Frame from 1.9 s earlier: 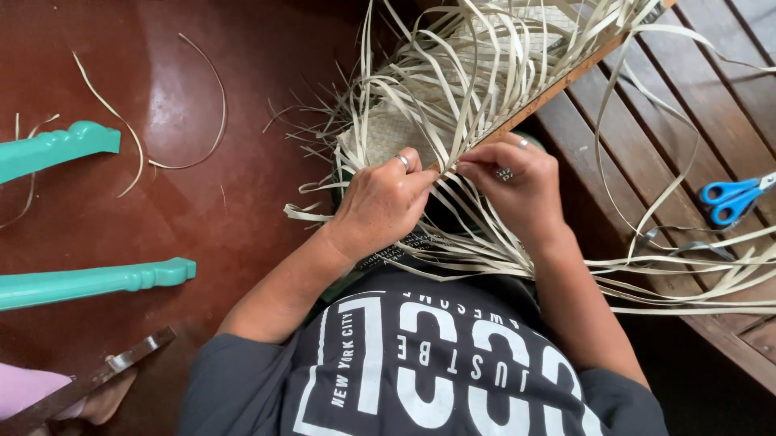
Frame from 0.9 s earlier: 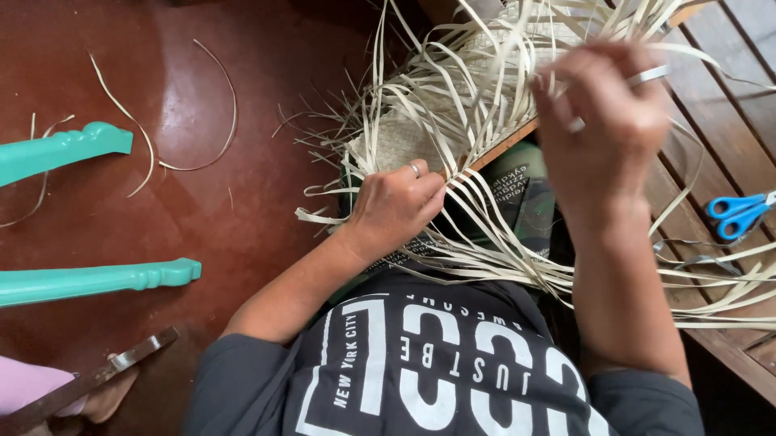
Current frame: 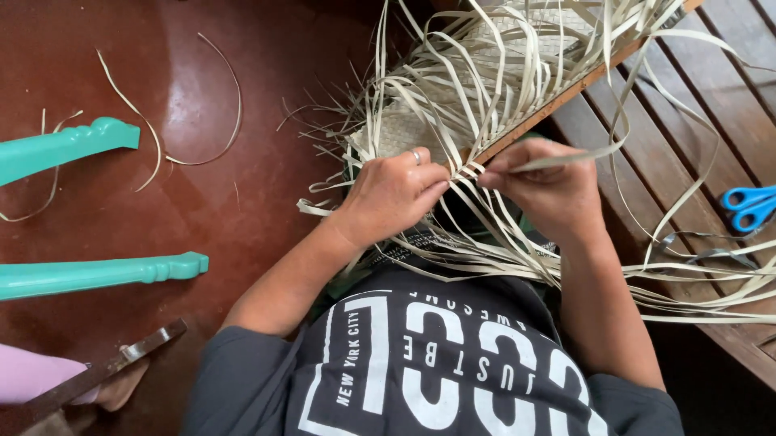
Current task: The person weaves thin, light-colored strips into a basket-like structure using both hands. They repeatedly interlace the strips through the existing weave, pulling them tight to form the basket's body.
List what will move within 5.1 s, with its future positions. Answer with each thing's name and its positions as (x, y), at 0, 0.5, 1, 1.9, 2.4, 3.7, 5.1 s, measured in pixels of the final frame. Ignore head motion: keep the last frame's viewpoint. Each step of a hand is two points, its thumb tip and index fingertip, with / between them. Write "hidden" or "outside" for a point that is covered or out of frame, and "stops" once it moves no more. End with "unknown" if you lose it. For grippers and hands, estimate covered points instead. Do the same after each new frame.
long wooden stick: (521, 128) (525, 126) (528, 126) (529, 125) (521, 130) (530, 122) (509, 139)
left hand: (442, 182)/(440, 183) (446, 177)/(438, 170) (445, 176)/(442, 181) (443, 168)/(446, 171) (451, 171)/(450, 166) (452, 165)/(450, 166) (460, 159)/(454, 163)
right hand: (467, 180)/(483, 169) (463, 227)/(468, 221) (479, 192)/(483, 187) (455, 172)/(460, 154) (468, 224)/(471, 212) (465, 149)/(472, 147) (532, 139)/(533, 137)

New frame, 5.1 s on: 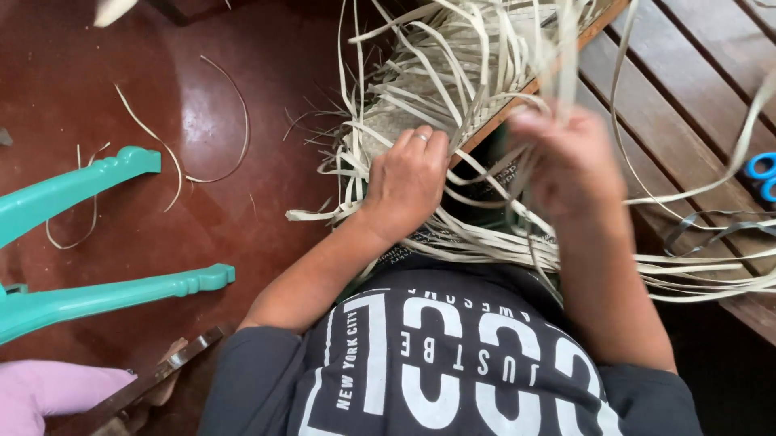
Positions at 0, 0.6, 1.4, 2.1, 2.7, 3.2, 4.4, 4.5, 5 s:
woven piece of pale palm strips: (443, 82) (463, 72) (466, 74) (473, 65) (479, 70) (479, 62) (452, 77) stops
long wooden stick: (491, 125) (513, 108) (535, 91) (537, 88) (505, 119) (503, 122) (511, 108) stops
left hand: (443, 152)/(436, 156) (454, 155)/(447, 152) (460, 148)/(455, 145) (465, 140)/(459, 129) (472, 136)/(452, 142) (482, 105)/(461, 111) (411, 160)/(406, 165) (412, 162)/(406, 167) (389, 166)/(387, 171)
right hand: (506, 123)/(510, 120) (477, 138)/(488, 139) (478, 137)/(477, 136) (480, 124)/(481, 118) (511, 192)/(517, 144) (500, 190)/(495, 193) (445, 160)/(442, 82) (444, 156)/(442, 82) (434, 152)/(433, 85)

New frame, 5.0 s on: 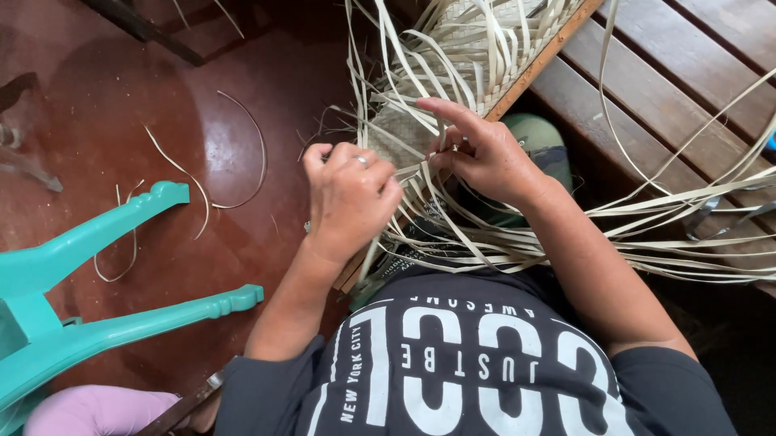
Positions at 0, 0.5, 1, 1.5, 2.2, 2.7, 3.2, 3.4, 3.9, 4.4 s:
woven piece of pale palm strips: (443, 87) (440, 79) (444, 81) (431, 78) (453, 83) (449, 70) (457, 72) (449, 91) (448, 75) (449, 84)
long wooden stick: (500, 109) (530, 76) (526, 80) (530, 71) (503, 121) (516, 91) (522, 88) (518, 91) (515, 93) (510, 101)
left hand: (388, 178)/(387, 183) (376, 172)/(377, 151) (429, 165)/(427, 176) (473, 198)/(480, 183) (418, 211)/(409, 204) (458, 128)/(446, 150) (420, 125)/(425, 120) (328, 96)/(331, 77) (444, 141)/(457, 136) (358, 106)/(367, 110)
right hand: (430, 160)/(420, 97) (441, 127)/(413, 80) (474, 122)/(466, 136) (460, 114)/(467, 121) (434, 176)/(433, 160) (473, 144)/(460, 134) (471, 139)/(468, 139) (473, 148)/(474, 149) (461, 150)/(472, 150) (469, 160)/(475, 159)

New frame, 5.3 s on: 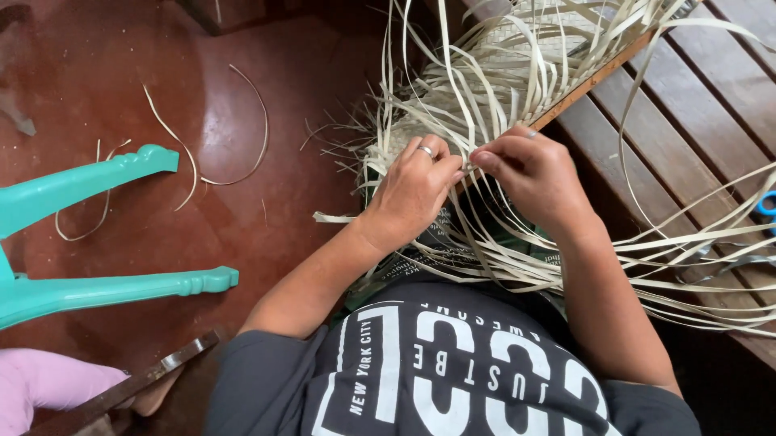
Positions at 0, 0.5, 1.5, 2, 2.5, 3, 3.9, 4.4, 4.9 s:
woven piece of pale palm strips: (479, 97) (475, 92) (470, 97) (471, 94) (459, 100) (463, 100) (472, 103) (474, 91) (470, 93)
long wooden stick: (540, 122) (504, 148) (512, 141) (516, 137) (515, 140) (517, 140) (514, 138) (542, 115) (541, 119)
left hand: (459, 167)/(450, 173) (444, 167)/(440, 176) (449, 185)/(442, 189) (450, 186)/(445, 192) (454, 184)/(452, 189) (452, 190)/(446, 192) (448, 182)/(436, 179) (443, 177)/(439, 187) (442, 176)/(449, 173)
right hand: (475, 158)/(478, 156) (487, 101)/(496, 103) (474, 196)/(477, 198) (639, 297)/(650, 322) (504, 192)/(501, 179) (472, 217)/(475, 209) (460, 236)/(473, 243) (508, 150)/(495, 147) (459, 157)/(469, 157)

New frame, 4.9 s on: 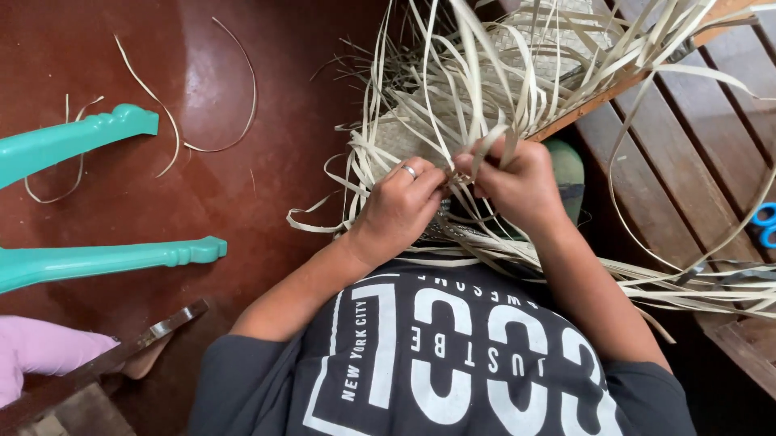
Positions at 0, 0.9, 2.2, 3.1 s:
long wooden stick: (543, 133) (520, 147) (512, 146) (536, 136)
left hand: (439, 182)/(446, 180) (445, 179)/(442, 182) (446, 173)/(444, 179) (457, 173)/(454, 177)
right hand: (457, 164)/(467, 164) (455, 207)/(456, 200) (489, 212)/(502, 195) (479, 172)/(483, 166)

